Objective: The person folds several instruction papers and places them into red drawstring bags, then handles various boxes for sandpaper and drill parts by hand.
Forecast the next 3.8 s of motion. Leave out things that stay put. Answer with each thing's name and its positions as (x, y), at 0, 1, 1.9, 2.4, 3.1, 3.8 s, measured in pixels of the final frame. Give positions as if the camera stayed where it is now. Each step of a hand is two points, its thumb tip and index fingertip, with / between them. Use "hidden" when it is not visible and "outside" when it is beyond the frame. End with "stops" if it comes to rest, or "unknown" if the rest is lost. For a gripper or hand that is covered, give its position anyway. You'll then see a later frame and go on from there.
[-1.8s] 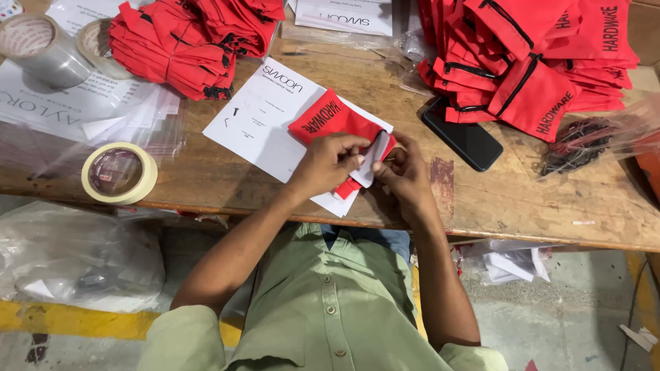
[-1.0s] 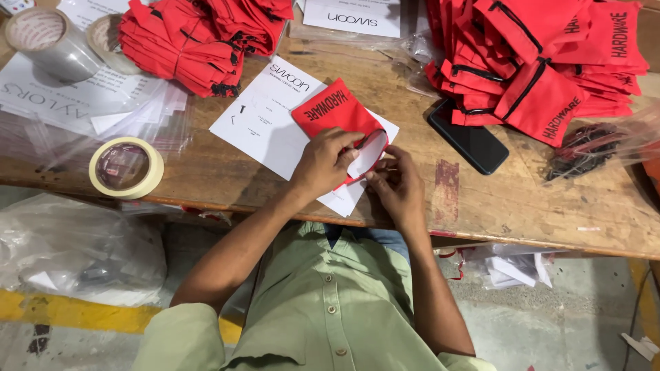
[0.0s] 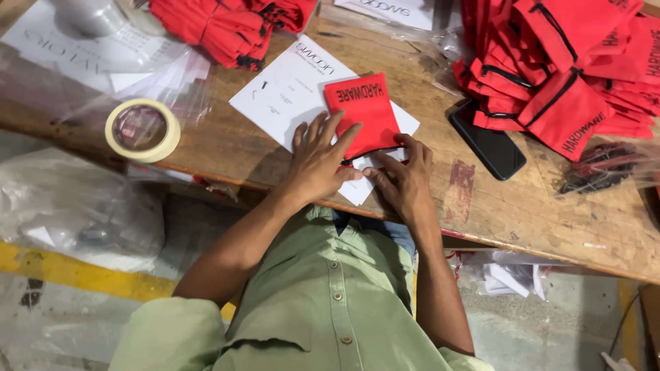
red HARDWARE zip pouch: (362, 116) (357, 119) (561, 53) (544, 82) stops
Swoon assembly instruction sheet: (297, 103) (297, 103) (297, 103) (297, 103) (315, 119) (322, 122)
left hand: (361, 178)/(357, 124) (355, 182)/(373, 126) (357, 188)/(354, 138) (357, 226)/(362, 145) (352, 228)/(369, 166) (355, 213)/(365, 188)
right hand: (366, 175)/(375, 158) (373, 157)/(384, 144) (514, 87)/(531, 75) (402, 137)/(411, 124) (398, 131)/(410, 121) (397, 128)/(413, 115)

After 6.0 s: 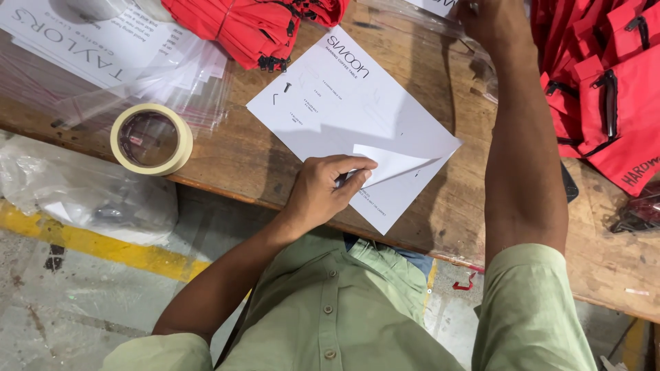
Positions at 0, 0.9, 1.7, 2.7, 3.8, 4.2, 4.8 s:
Swoon assembly instruction sheet: (353, 129) (352, 127) (336, 102) (384, 165) (407, 174) (406, 184) (405, 188)
Swoon printed text sheet: (438, 6) (429, 2) (460, 74) (390, 168) (404, 177) hidden hidden
left hand: (369, 173)/(372, 164) (368, 175)/(371, 166) (324, 146)/(314, 113) (411, 261)/(431, 268) (349, 103)/(372, 61) (350, 106)/(380, 77) (355, 112)/(381, 88)
right hand: (466, 10)/(468, 4) (465, 10)/(463, 9) (514, 163)/(509, 154) (459, 191)/(452, 187) (492, 181)/(480, 176) stops

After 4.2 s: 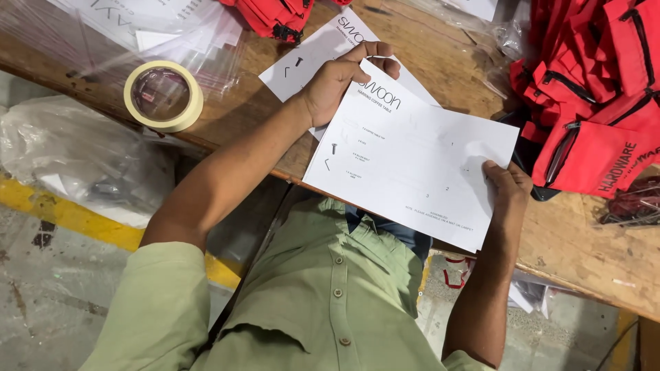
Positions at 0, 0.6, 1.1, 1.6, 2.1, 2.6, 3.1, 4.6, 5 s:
Swoon assembly instruction sheet: (410, 157) (409, 160) (412, 158) (402, 131) (402, 133) (403, 129) (374, 114) (373, 106) (370, 120)
left hand: (363, 77)/(393, 53) (368, 84)/(392, 63) (370, 82)/(390, 65) (352, 58)/(367, 37) (363, 59)/(370, 45) (352, 60)/(365, 40) (341, 43)/(359, 32) (354, 66)/(366, 31) (351, 72)/(366, 36)
right hand: (493, 165)/(483, 163) (491, 167)/(481, 161) (488, 165)/(492, 150) (450, 205)/(504, 169) (454, 210)/(485, 176) (455, 210)/(489, 171) (417, 175)/(417, 129) (370, 183)/(365, 143) (377, 89)/(389, 63)

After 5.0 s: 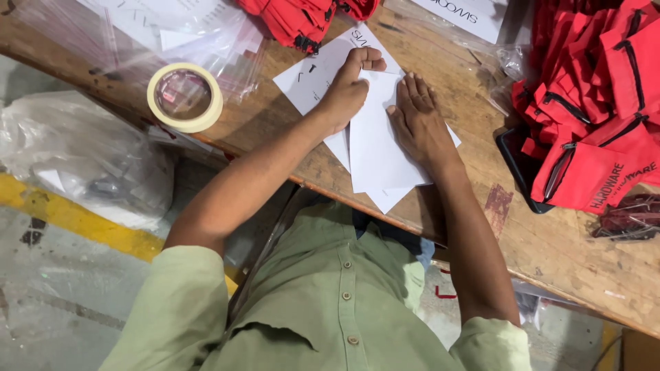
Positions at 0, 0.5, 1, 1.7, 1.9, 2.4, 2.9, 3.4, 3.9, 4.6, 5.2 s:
Swoon assembly instruction sheet: (382, 136) (382, 133) (386, 131) (409, 112) (403, 116) (394, 117) (394, 118) (397, 129) (398, 131) (403, 134) (395, 130)
left hand: (364, 90)/(380, 57) (358, 90)/(375, 53) (363, 87)/(375, 49) (390, 166)/(401, 159) (379, 166)/(381, 152) (372, 134)/(373, 102) (372, 135)/(370, 112) (395, 130)/(435, 113) (407, 136)/(429, 116) (409, 138)/(433, 129) (399, 126)/(412, 105)
right hand: (391, 108)/(402, 83) (400, 115)/(412, 91) (433, 187)/(444, 169) (439, 139)/(439, 139) (431, 153)/(425, 128) (416, 163)/(397, 142) (414, 163)/(394, 143) (415, 164)/(394, 147) (428, 162)/(417, 144) (447, 166)/(441, 153) (434, 167)/(434, 143)

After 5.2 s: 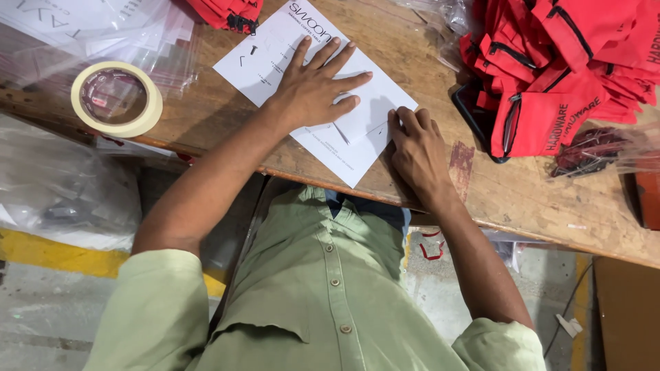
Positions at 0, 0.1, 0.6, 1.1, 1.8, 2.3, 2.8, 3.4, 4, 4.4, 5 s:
Swoon assembly instruction sheet: (353, 105) (353, 104) (351, 103) (347, 114) (347, 109) (281, 55) (432, 94) (410, 112) (402, 104) (404, 99) (443, 83)
red HARDWARE zip pouch: hidden hidden hidden hidden outside (356, 107) (333, 84) (345, 87) (329, 104) (331, 104) (347, 95)
left hand: (356, 100)/(367, 77) (354, 101)/(361, 66) (355, 107)/(351, 37) (340, 85)/(349, 64) (336, 78)/(332, 77) (226, 27)/(226, 30) (387, 90)/(376, 54) (389, 113)/(382, 106) (364, 124)/(364, 111) (362, 129)/(358, 122) (367, 127)/(363, 116)
right hand: (396, 138)/(393, 114) (389, 125)/(386, 103) (359, 88)/(361, 68) (353, 93)/(363, 87) outside (378, 113)/(404, 68) (456, 105)/(500, 65) (403, 123)/(392, 120) (388, 121)/(385, 121) (397, 110)/(388, 117) (429, 104)/(435, 95)

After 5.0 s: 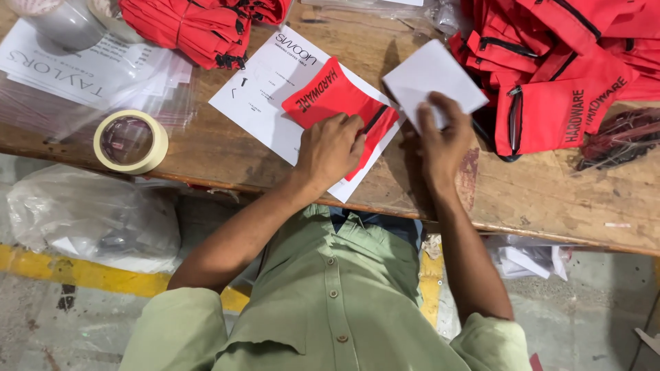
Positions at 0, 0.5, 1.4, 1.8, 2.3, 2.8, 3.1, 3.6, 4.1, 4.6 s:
Swoon assembly instruction sheet: (434, 85) (418, 142) (383, 150) (379, 153) (382, 159) (379, 160) (379, 157) (380, 149) (377, 149) (380, 159)
red HARDWARE zip pouch: (338, 111) (330, 105) (319, 93) (323, 89) (326, 85) (331, 87) (326, 85) (343, 89) (333, 83) (354, 87)
left hand: (363, 139)/(357, 128) (356, 129)/(351, 128) (363, 105)/(359, 102) (371, 109)/(366, 108) (368, 116)/(362, 114) (374, 115)/(371, 113) (364, 117)/(366, 110) (349, 131)/(350, 130) (367, 116)/(363, 107) (382, 126)/(389, 118)
right hand: (422, 107)/(430, 96) (411, 165)/(429, 138) (378, 186)/(365, 166) (371, 186)/(359, 168) (395, 151)/(395, 142) (395, 141)/(397, 133) (397, 137)/(392, 141) (404, 127)/(401, 132) (394, 154)/(391, 158) (391, 153)/(386, 155)

